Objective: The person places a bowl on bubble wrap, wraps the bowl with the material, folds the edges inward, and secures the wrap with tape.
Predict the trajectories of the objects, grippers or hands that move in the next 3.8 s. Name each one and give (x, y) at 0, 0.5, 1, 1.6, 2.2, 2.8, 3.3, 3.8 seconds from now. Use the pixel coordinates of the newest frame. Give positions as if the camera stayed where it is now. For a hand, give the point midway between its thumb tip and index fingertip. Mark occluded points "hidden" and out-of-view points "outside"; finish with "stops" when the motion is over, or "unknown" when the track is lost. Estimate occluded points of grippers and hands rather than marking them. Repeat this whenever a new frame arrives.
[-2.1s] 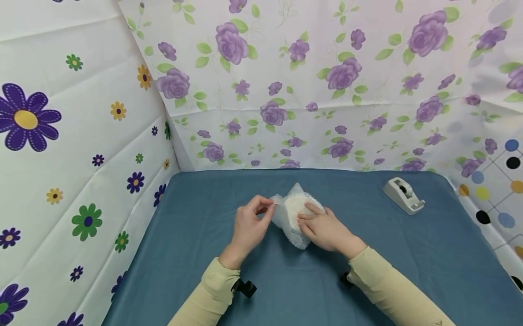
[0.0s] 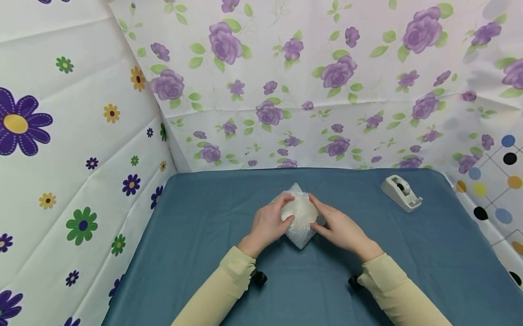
left hand: (290, 205) (290, 203) (296, 217) (298, 221) (300, 221) (300, 222) (299, 220) (298, 211)
right hand: (305, 209) (305, 208) (306, 208) (308, 207) (307, 208) (308, 210) (357, 190) (415, 184)

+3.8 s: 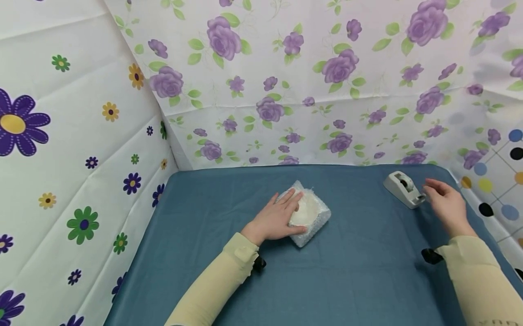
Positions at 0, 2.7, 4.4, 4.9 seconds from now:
left hand: (300, 209) (297, 222) (296, 211) (295, 218)

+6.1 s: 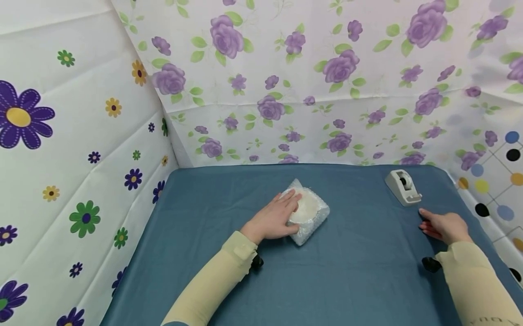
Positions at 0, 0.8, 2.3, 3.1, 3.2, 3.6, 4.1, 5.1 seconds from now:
strip of clear tape: (420, 206) (414, 203) (308, 193) (302, 198) (301, 199) (300, 201) stops
left hand: (294, 217) (294, 218) (293, 210) (289, 208) (288, 207) (287, 207) (290, 214) (290, 217)
right hand: (415, 215) (405, 205) (310, 196) (305, 199) (303, 200) (303, 204) (303, 206) (304, 209)

